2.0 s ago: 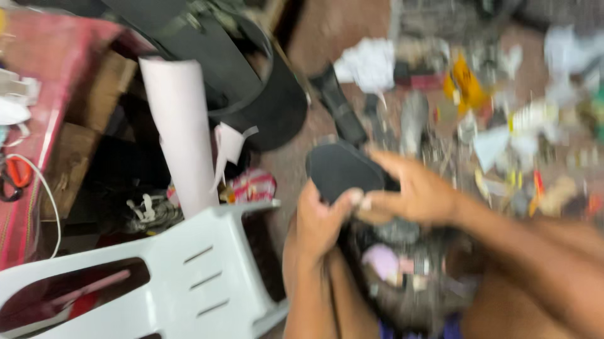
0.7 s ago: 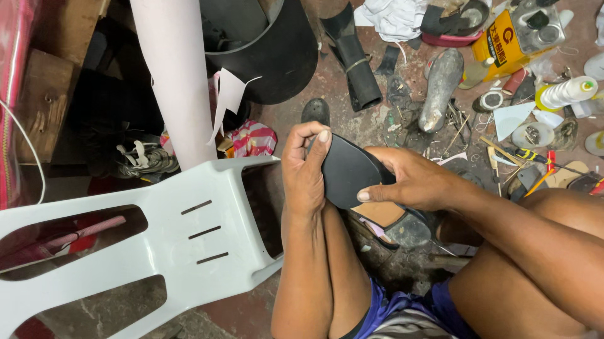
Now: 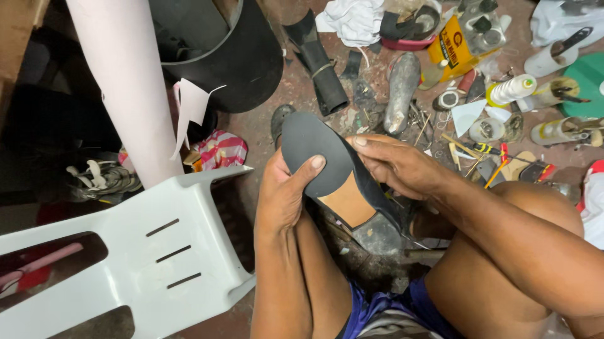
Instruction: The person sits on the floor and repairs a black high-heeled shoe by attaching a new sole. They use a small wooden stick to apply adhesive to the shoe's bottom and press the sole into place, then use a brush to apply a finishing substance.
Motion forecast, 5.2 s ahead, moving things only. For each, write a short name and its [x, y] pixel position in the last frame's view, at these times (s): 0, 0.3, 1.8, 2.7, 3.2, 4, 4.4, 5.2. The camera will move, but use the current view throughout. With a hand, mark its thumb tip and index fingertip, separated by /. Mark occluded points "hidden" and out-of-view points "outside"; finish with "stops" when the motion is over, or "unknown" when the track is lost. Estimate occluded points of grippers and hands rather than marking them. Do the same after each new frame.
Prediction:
black heeled shoe with tan sole: [346, 190] [347, 189] [340, 190] [339, 185] [347, 178] [310, 159] [309, 158] [372, 181]
black rubber half sole: [315, 153] [317, 152] [311, 149] [310, 150] [316, 149] [281, 139] [279, 139] [357, 170]
left hand: [321, 159]/[317, 138] [325, 160]/[319, 141] [318, 155]/[314, 137] [318, 152]/[312, 139] [325, 153]/[316, 140] [295, 140]/[279, 127] [291, 137]/[274, 123] [371, 183]/[358, 167]
right hand: [358, 145]/[331, 151] [357, 161]/[328, 157] [354, 155]/[351, 119] outside/[379, 331] [350, 292]/[357, 275] [375, 229]/[363, 195] [373, 240]/[362, 210] [376, 168]/[366, 142]

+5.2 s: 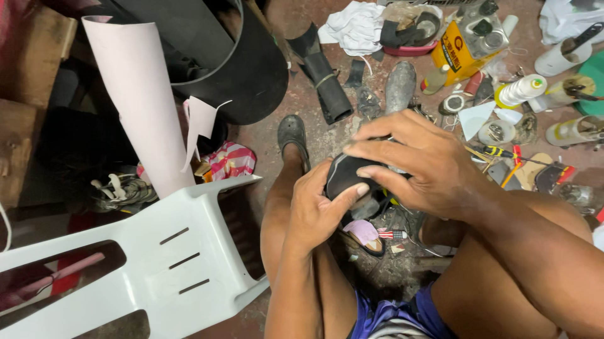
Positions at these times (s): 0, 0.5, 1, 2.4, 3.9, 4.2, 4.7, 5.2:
black heeled shoe with tan sole: [363, 186] [368, 193] [358, 202] [338, 173] [333, 166] [337, 164] [340, 156] [329, 140]
black rubber half sole: [349, 176] [364, 184] [348, 166] [306, 154] [300, 145] [306, 142] [311, 134] [298, 107]
left hand: [364, 189]/[353, 172] [374, 198]/[361, 183] [353, 176]/[350, 147] [321, 160]/[305, 147] [308, 146]/[297, 137] [313, 143]/[306, 136] [323, 132]/[311, 123] [314, 106]/[298, 94]
right hand: [366, 174]/[353, 149] [371, 169]/[359, 158] [373, 145]/[368, 113] [456, 202]/[454, 199] [465, 161]/[492, 155] [473, 167]/[483, 168] [479, 199]/[483, 192] [487, 157]/[463, 173]

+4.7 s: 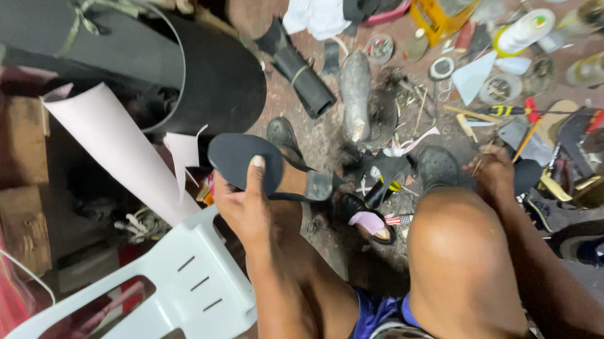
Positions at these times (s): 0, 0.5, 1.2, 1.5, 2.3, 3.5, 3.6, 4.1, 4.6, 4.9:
black heeled shoe with tan sole: [283, 175] [256, 170] [252, 167] [303, 211] [317, 256] [318, 252] [315, 254] [316, 249] stops
black rubber half sole: [245, 162] [207, 151] [209, 145] [264, 174] [300, 198] [301, 194] stops
thin wooden stick: [478, 166] [459, 179] [409, 216] [359, 252] [326, 272] [318, 268] [317, 266] [313, 259] [307, 258] [306, 263]
left hand: [255, 157]/[243, 150] [221, 145]/[202, 136] [220, 147]/[207, 135] [267, 182]/[262, 152] [305, 216]/[307, 171] [309, 209]/[308, 172] [307, 210]/[307, 172] [308, 204]/[309, 171] stops
right hand: [481, 154]/[484, 145] [405, 169]/[391, 185] [328, 253]/[320, 248] [356, 258]/[337, 251] [345, 273]/[329, 280] [333, 271]/[324, 275] [335, 268]/[323, 274] [336, 264]/[323, 269] [330, 266]/[319, 268] [324, 266]/[313, 268]

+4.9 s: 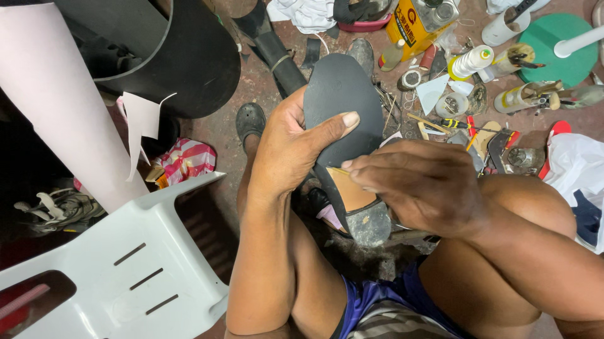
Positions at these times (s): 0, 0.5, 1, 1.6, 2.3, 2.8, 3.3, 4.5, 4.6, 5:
black heeled shoe with tan sole: [345, 170] [341, 171] [340, 172] [330, 175] [335, 178] [340, 182] [323, 178] [329, 147] [329, 146] [321, 141]
black rubber half sole: [343, 109] [338, 110] [337, 111] [322, 117] [333, 120] [341, 122] [318, 119] [302, 94] [299, 94] [244, 85]
thin wooden stick: [347, 172] [343, 173] [350, 174] [385, 173] [376, 191] [355, 193] [369, 178] [377, 166] [378, 167] [381, 170]
left hand: [353, 120]/[351, 94] [346, 120]/[346, 93] [345, 123]/[344, 96] [329, 130]/[328, 101] [341, 133]/[339, 106] [351, 134]/[349, 107] [327, 133]/[324, 103] [286, 83]/[282, 47] [278, 79]/[280, 49] [218, 71]/[232, 51]
right hand: [363, 178]/[359, 172] [364, 185]/[360, 174] [370, 186]/[364, 177] [393, 176]/[386, 166] [374, 192]/[370, 183] [361, 195]/[352, 182] [381, 184]/[375, 173] [348, 203]/[336, 147] [348, 206]/[334, 152] [348, 208]/[333, 164]

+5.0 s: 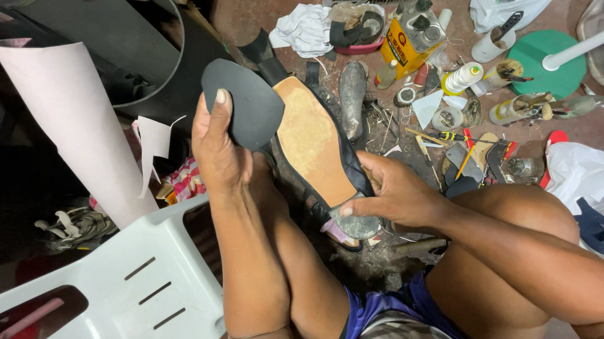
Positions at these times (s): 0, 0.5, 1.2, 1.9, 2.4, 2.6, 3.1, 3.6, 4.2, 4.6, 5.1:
black heeled shoe with tan sole: [316, 151] [318, 156] [333, 155] [337, 168] [337, 184] [389, 169] [408, 175] [348, 176] [329, 182] [330, 179] [324, 169]
black rubber half sole: [243, 104] [234, 108] [276, 136] [324, 87] hidden hidden hidden hidden hidden hidden hidden
thin wooden stick: [373, 174] [376, 178] hidden hidden hidden hidden [455, 242] hidden hidden hidden hidden
left hand: [219, 93]/[231, 75] [219, 97]/[217, 81] [255, 103]/[279, 116] [287, 113]/[304, 123] [272, 115]/[290, 115] [282, 127]/[297, 124] [336, 176]/[334, 179] [311, 171]/[309, 179] [301, 172]/[302, 180] [305, 169]/[303, 173] [299, 166]/[291, 165]
right hand: [344, 212]/[328, 172] [350, 211]/[330, 167] [345, 203]/[330, 162] [341, 205]/[326, 165] [482, 137]/[462, 108] [596, 180]/[566, 174] [455, 216]/[451, 221] [449, 198]/[472, 193] [463, 204]/[475, 207] [472, 209]/[471, 209] [469, 207]/[471, 211]

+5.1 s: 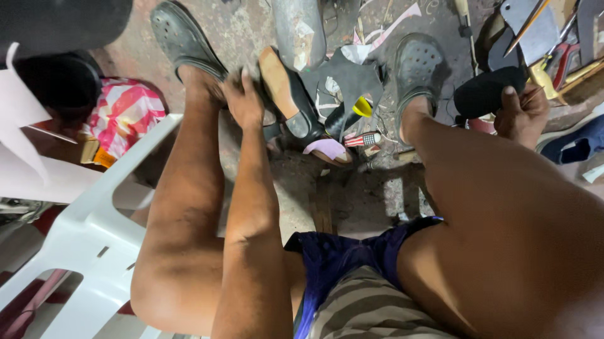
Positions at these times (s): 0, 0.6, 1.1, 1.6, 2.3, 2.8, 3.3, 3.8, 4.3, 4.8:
black heeled shoe with pink paper inside: [326, 151] [313, 148] [319, 159] [269, 178] outside [273, 333] [288, 308] outside outside outside
black rubber half sole: [489, 92] [508, 118] [576, 113] outside outside outside outside outside outside outside
thin wooden stick: hidden hidden hidden hidden outside [231, 276] [221, 317] outside [260, 286] [295, 337]
left hand: [245, 72]/[237, 70] [285, 138]/[282, 137] [298, 131]/[294, 119] [245, 141]/[255, 135] outside [281, 278]/[310, 300] [295, 263]/[333, 256] [261, 247]/[292, 202] [225, 295]/[250, 204] [224, 306]/[253, 211]
right hand: [510, 87]/[511, 93] [511, 85]/[508, 94] [514, 83]/[510, 96] outside outside [217, 302]/[231, 270] outside/[215, 305] outside/[211, 328] [192, 296]/[230, 266] [205, 324]/[226, 307]

